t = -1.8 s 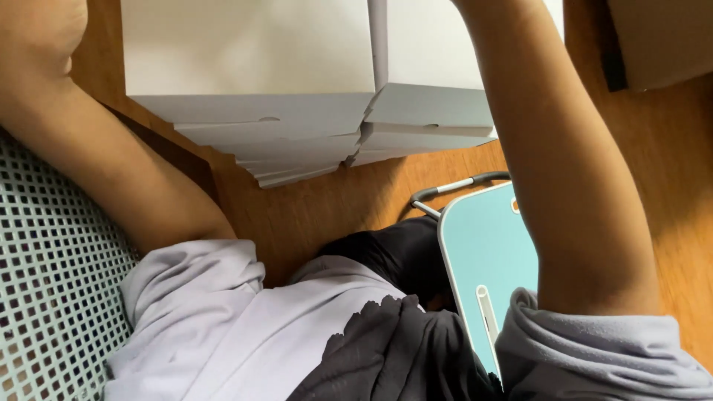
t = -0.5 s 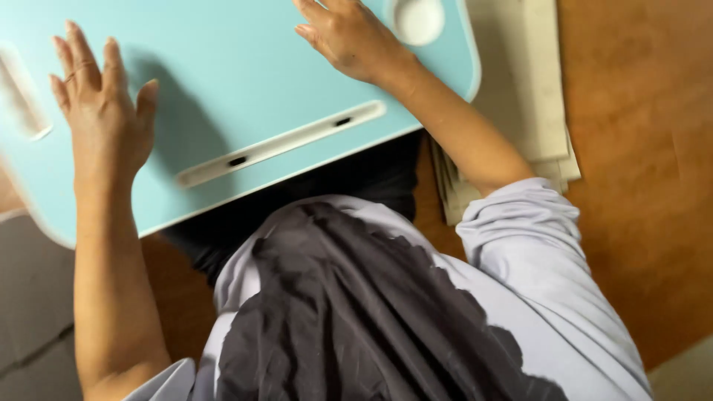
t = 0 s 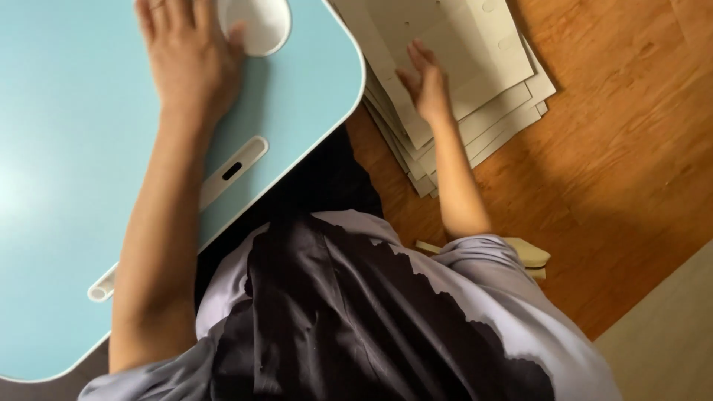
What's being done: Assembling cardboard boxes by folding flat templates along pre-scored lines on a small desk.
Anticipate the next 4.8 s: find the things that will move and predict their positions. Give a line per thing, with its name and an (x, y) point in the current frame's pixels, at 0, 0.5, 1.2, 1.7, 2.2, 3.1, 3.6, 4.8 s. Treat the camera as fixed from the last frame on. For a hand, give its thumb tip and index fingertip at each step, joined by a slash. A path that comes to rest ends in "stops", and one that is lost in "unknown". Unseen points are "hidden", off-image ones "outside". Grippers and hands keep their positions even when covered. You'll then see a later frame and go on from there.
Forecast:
white and tan cardboard box template: (451, 56) (451, 56) (444, 54) (449, 42) (389, 41) (11, 237) outside outside
left hand: (237, 27)/outside (302, 15)/outside (299, 21)/outside (303, 18)/outside outside (206, 266)/(132, 217) (163, 267)/(135, 256) (215, 231)/(168, 199)
right hand: (397, 70)/(406, 45) (359, 71)/(378, 43) (395, 64)/(397, 78) (459, 4)/(480, 18) outside (292, 183)/(226, 138) (251, 183)/(239, 166) (196, 225)/(162, 196)

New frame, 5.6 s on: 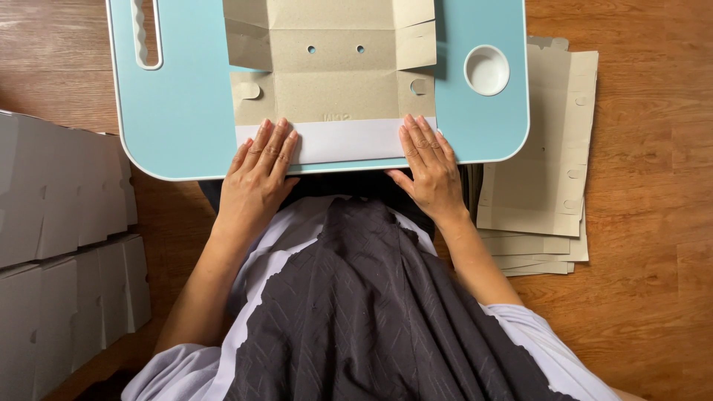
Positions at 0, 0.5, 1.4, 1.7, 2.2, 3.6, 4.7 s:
white and tan cardboard box template: (334, 76) (333, 87) (339, 61) (338, 65) (333, 68) (328, 71) (328, 59)
left hand: (294, 178)/(296, 134) (274, 184)/(286, 170) (239, 51)/(211, 8) (267, 67)/(265, 22) (351, 104)/(356, 68) (349, 106)/(354, 68) (307, 40)/outside
right hand: (386, 169)/(400, 129) (418, 170)/(412, 155) (423, 35)/(430, 19) (415, 35)/(423, 22) (377, 46)/(388, 4) outside (364, 29)/(359, 3)

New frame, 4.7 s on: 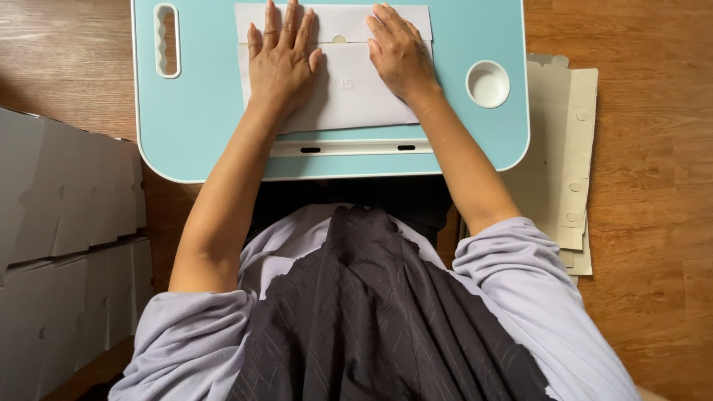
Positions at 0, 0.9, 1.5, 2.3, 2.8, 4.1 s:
left hand: (319, 50)/(309, 11) (318, 50)/(307, 8) (297, 42)/(285, 6) (295, 40)/(283, 4) (292, 41)/(282, 3) (325, 51)/(323, 11)
right hand: (373, 41)/(369, 17) (377, 37)/outside (380, 37)/(400, 2) (380, 36)/(395, 2) (301, 59)/(304, 18) (362, 39)/(368, 2)

